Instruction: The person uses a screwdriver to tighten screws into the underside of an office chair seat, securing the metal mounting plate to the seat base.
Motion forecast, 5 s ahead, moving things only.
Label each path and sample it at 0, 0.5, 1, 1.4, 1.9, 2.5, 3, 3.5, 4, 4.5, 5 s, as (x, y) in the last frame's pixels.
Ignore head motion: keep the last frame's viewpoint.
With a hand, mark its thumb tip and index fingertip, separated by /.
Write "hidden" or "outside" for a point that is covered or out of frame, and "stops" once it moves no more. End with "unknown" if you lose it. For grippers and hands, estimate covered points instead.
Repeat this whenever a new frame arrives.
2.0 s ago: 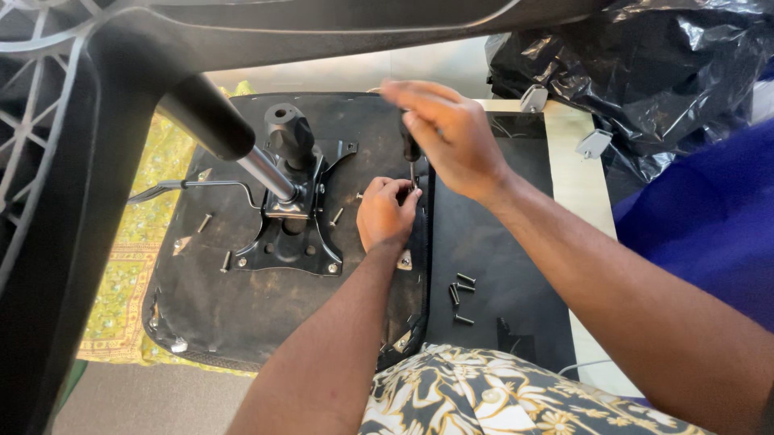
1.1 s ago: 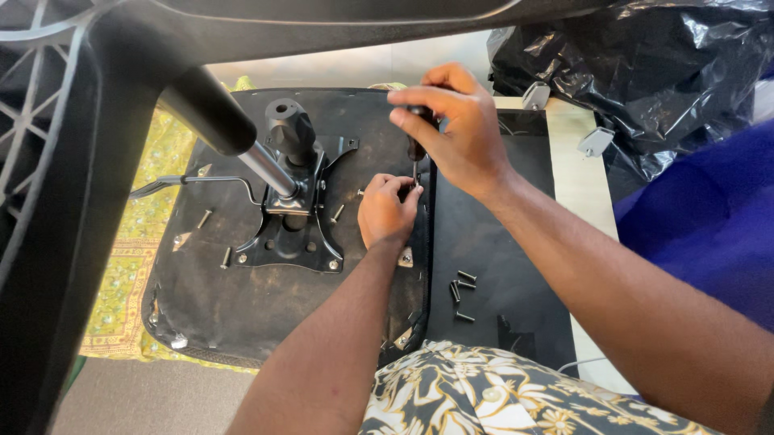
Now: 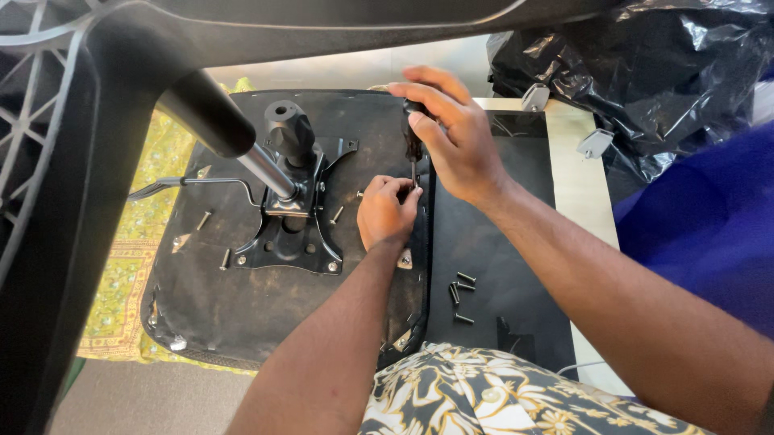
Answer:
black-handled screwdriver: (414, 143) (413, 145) (413, 143) (411, 147) (415, 150) (419, 147) (421, 148) (426, 148) (421, 152) (432, 164) (422, 167)
right hand: (410, 118)/(394, 95) (398, 138)/(390, 112) (408, 121)/(395, 97) (410, 120)/(390, 98) (401, 134)/(394, 113) (421, 117)/(406, 93) (423, 124)/(414, 99) (416, 125)/(429, 107) (431, 158)/(435, 140) (445, 148)/(458, 136) (434, 149)/(432, 138)

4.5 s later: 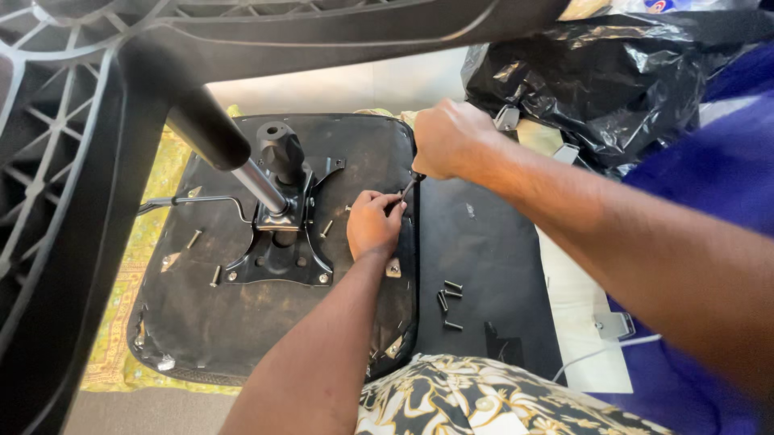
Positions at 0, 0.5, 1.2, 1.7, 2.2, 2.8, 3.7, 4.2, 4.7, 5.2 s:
black-handled screwdriver: (416, 176) (407, 180) (427, 174) (372, 179) (357, 181) (361, 171) (412, 90) (408, 54) (380, 143) (406, 153)
metal screw: (327, 228) (327, 228) (327, 228) hidden hidden (355, 207) (354, 199) (340, 160) (333, 157) (336, 163)
left hand: (403, 204)/(398, 198) (401, 207)/(397, 198) (376, 215)/(370, 205) (331, 241)/(333, 233) (339, 223)/(337, 224) (353, 194)/(353, 201) (356, 190)/(354, 193) (345, 158)/(341, 160) (327, 147)/(329, 148) (329, 152)/(330, 153)
right hand: (427, 161)/(439, 150) (418, 163)/(415, 152) (424, 172)/(456, 171) (377, 204)/(395, 199) (366, 209)/(377, 198) (363, 210)/(374, 197) (404, 111)/(402, 124) (402, 70)/(407, 96) (381, 161)/(395, 162) (404, 167)/(411, 180)

